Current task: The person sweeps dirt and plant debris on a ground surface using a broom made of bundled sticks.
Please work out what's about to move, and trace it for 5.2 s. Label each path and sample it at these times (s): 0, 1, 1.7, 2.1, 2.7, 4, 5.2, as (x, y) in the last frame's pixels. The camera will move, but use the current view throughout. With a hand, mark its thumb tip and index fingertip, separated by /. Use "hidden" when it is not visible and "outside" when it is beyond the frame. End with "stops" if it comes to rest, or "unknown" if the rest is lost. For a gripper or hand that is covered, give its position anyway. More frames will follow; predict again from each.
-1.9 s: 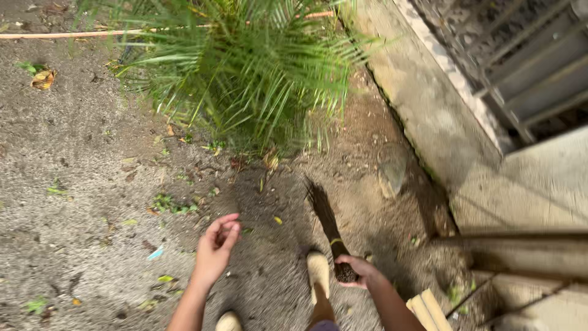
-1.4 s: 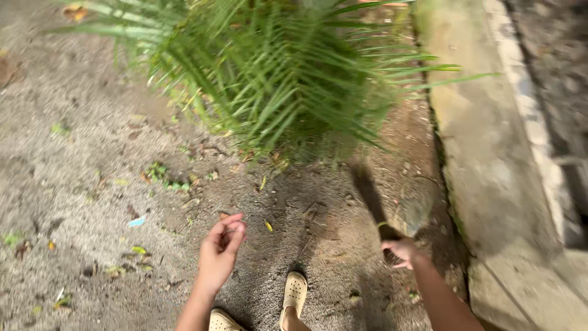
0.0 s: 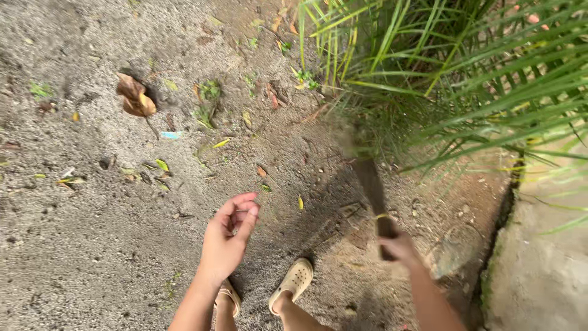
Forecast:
stick broom with yellow band: (375, 198) (351, 265) (347, 227) (290, 240) (291, 240) (312, 164) (243, 120)
left hand: (256, 213)/(255, 196) (204, 220)/(208, 200) (174, 236)/(179, 216) (209, 239)/(217, 218) (288, 239)/(291, 221) (270, 199)/(269, 182) (155, 67)/(160, 55)
right hand: (373, 242)/(381, 229) (326, 304)/(340, 294) (311, 257)/(324, 243) (305, 311)/(314, 287) (329, 307)/(338, 267) (328, 199)/(332, 176) (263, 152)/(272, 143)

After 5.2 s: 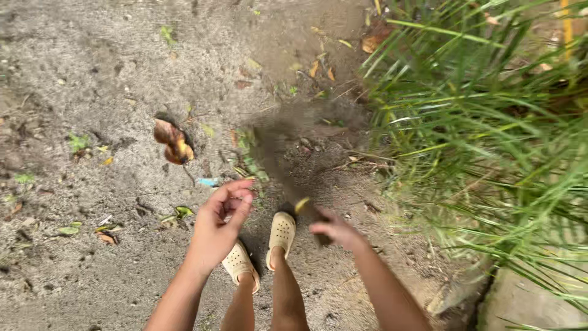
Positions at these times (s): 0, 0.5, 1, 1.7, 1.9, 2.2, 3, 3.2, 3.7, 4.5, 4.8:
stick broom with yellow band: (289, 188) (345, 221) (326, 204) (312, 148) (227, 158) (370, 121) (305, 174) (247, 192) (209, 237) (192, 278) (232, 260)
left hand: (251, 201)/(253, 184) (265, 204)/(266, 187) (264, 218)/(265, 199) (246, 200)/(245, 184) (240, 189)/(240, 173) (229, 173)/(226, 157) (227, 182)/(225, 165) (222, 189)/(221, 171) (183, 231)/(181, 210) (168, 259)/(168, 237) (164, 289)/(166, 266)
right hand: (312, 228)/(314, 210) (343, 256)/(350, 246) (310, 230)/(307, 232) (297, 182)/(302, 182) (276, 204)/(281, 175) (363, 141)/(365, 144) (306, 219)/(313, 209) (286, 249)/(291, 219) (201, 295)/(215, 264) (213, 329)/(214, 290) (255, 318)/(251, 310)

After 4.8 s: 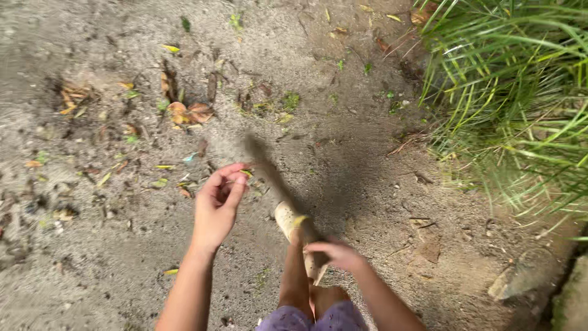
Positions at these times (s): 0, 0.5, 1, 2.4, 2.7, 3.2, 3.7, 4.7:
stick broom with yellow band: (287, 200) (399, 226) (117, 257) (279, 192) (314, 152) (240, 133) (131, 149) (256, 100)
large curled brown leaf: (189, 114) (189, 114) (189, 114) (189, 114) (189, 114) (67, 107) (8, 112) (12, 108)
left hand: (243, 181)/(243, 166) (189, 238)/(190, 222) (49, 264)/(54, 246) (65, 201)/(73, 183) (99, 164)/(107, 150) (114, 124)/(120, 111) (74, 134)/(81, 121) (5, 142)/(15, 131)
right hand: (308, 249)/(303, 247) (375, 252)/(389, 244) (139, 302)/(156, 277) (277, 243)/(296, 226) (289, 171)/(302, 169) (254, 196)/(270, 178) (145, 199)/(154, 182) (256, 145)/(268, 130)

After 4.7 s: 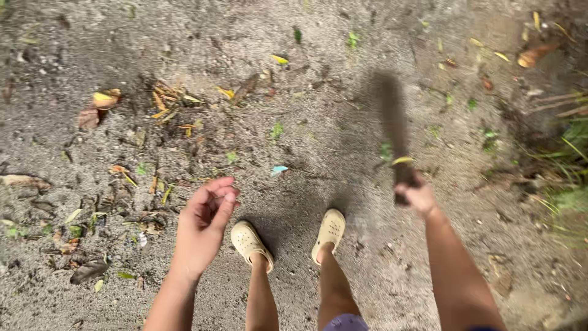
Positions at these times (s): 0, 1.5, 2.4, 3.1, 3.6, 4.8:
stick broom with yellow band: (397, 140) (316, 181) (321, 190) (186, 250) (218, 280) outside
left hand: (232, 198)/(232, 182) (140, 240)/(140, 223) (93, 287)/(91, 271) outside outside outside
right hand: (396, 187)/(403, 171) (334, 239)/(335, 223) (337, 243)/(337, 236) (172, 302)/(179, 295) outside/(228, 318) outside

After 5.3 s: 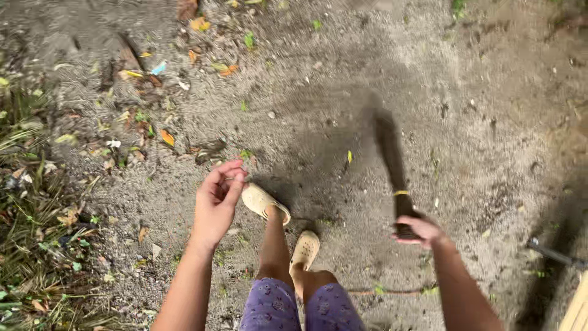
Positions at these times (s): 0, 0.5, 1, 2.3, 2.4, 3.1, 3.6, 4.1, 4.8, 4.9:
stick broom with yellow band: (395, 173) (243, 229) (323, 202) (248, 120) (297, 90) (229, 91) (82, 180) (260, 52) (169, 73) (219, 49)
left hand: (241, 178)/(240, 163) (239, 238)/(238, 221) (120, 257)/(120, 240) (36, 161)/(36, 147) (44, 141)/(45, 128) (4, 118)/(5, 105) outside (44, 48)/(50, 36) outside outside
right hand: (398, 221)/(401, 215) (269, 281)/(278, 250) (299, 232)/(311, 232) (267, 170)/(280, 151) (287, 129)/(304, 111) (253, 137)/(262, 117) (109, 217)/(126, 192) (273, 97)/(283, 100) (223, 101)/(223, 83) (269, 81)/(268, 66)

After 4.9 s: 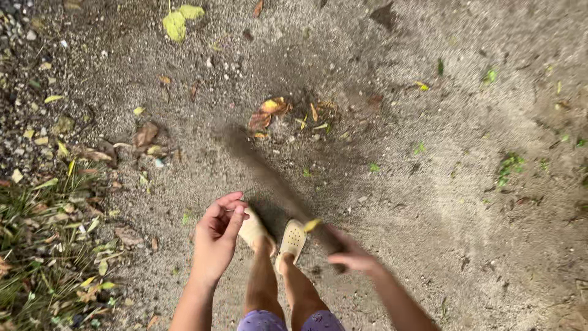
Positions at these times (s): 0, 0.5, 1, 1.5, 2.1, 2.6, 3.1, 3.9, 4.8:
stick broom with yellow band: (289, 200) (317, 158) (328, 174) (456, 135) (445, 115) (362, 134) (273, 186) (214, 223) (246, 216)
large curled brown leaf: (268, 114) (268, 112) (150, 84) (149, 90) stops
left hand: (241, 211)/(241, 195) (245, 167)/(247, 154) (286, 127)/(288, 115) (321, 129)/(319, 118) (334, 129)/(331, 116) (291, 140)/(288, 129) (206, 165)/(206, 151) (128, 191)/(128, 174) (145, 230)/(144, 216)
right hand: (332, 263)/(330, 230) (340, 201)/(342, 170) (335, 226)/(340, 192) (439, 161)/(445, 153) (436, 162)/(438, 150) (389, 186)/(392, 164) (321, 233)/(323, 208) (260, 268)/(263, 245) (278, 258)/(276, 257)

